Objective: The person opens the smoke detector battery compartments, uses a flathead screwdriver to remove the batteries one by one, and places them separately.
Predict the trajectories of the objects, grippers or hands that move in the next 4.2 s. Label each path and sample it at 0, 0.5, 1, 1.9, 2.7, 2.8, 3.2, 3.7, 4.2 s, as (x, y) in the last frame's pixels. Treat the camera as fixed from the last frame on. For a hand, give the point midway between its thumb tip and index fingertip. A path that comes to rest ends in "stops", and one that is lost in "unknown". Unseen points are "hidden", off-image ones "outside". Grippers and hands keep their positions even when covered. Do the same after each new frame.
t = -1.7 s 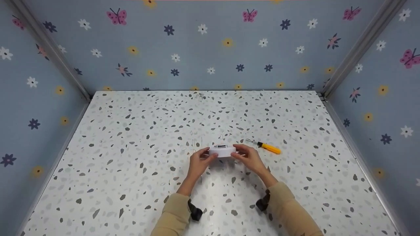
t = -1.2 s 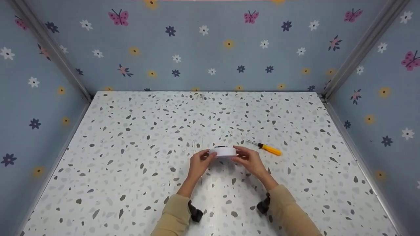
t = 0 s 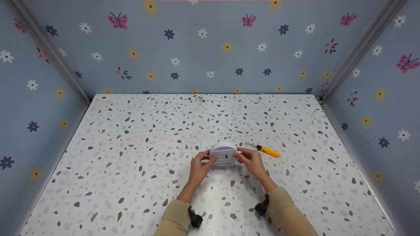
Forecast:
right hand: (230, 148) (230, 148) (230, 147) (228, 151) (227, 157) (227, 157) (228, 157) (227, 156) (227, 150)

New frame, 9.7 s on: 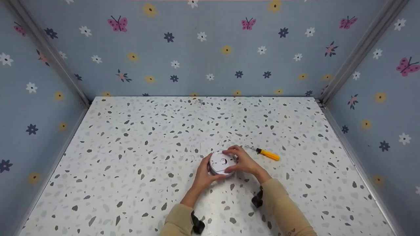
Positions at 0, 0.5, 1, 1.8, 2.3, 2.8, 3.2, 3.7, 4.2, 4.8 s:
white plastic cover plate: (223, 161) (223, 162) (224, 162) (235, 160) (249, 162) (252, 166) (251, 168) stops
right hand: (219, 157) (218, 159) (218, 159) (231, 158) (244, 160) (247, 163) (246, 165) (248, 163) (256, 156) (264, 151)

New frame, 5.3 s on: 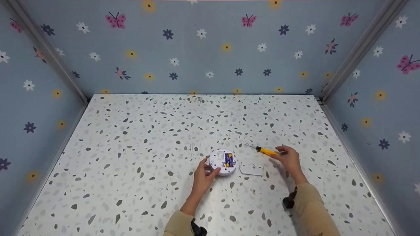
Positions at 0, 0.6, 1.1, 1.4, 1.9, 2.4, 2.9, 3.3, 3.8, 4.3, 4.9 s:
yellow-handled screwdriver: (264, 151) (264, 151) (265, 151) (265, 151) (265, 152) (267, 150) (269, 152) (268, 155) (266, 158) (262, 160) (259, 161)
left hand: (209, 160) (209, 161) (210, 161) (210, 161) (209, 161) (209, 159) (209, 155) (209, 153) (209, 151) stops
right hand: (268, 148) (269, 151) (269, 151) (269, 152) (271, 151) (273, 149) (278, 149) (277, 152) (276, 154) (272, 155) (269, 155)

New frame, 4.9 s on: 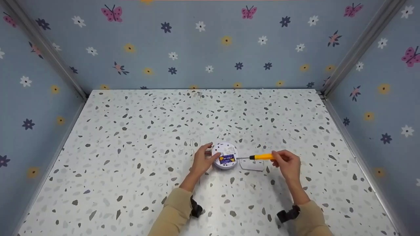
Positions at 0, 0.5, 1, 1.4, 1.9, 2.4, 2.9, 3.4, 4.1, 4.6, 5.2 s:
yellow-handled screwdriver: (259, 157) (257, 157) (255, 156) (252, 155) (250, 154) (252, 155) (253, 155) (255, 156) (255, 156) (254, 155) (252, 153)
left hand: (212, 145) (216, 151) stops
right hand: (269, 150) (266, 149) (263, 148) (260, 146) (255, 145) (260, 147) (261, 146) (265, 148) (264, 148) (262, 147) (258, 144)

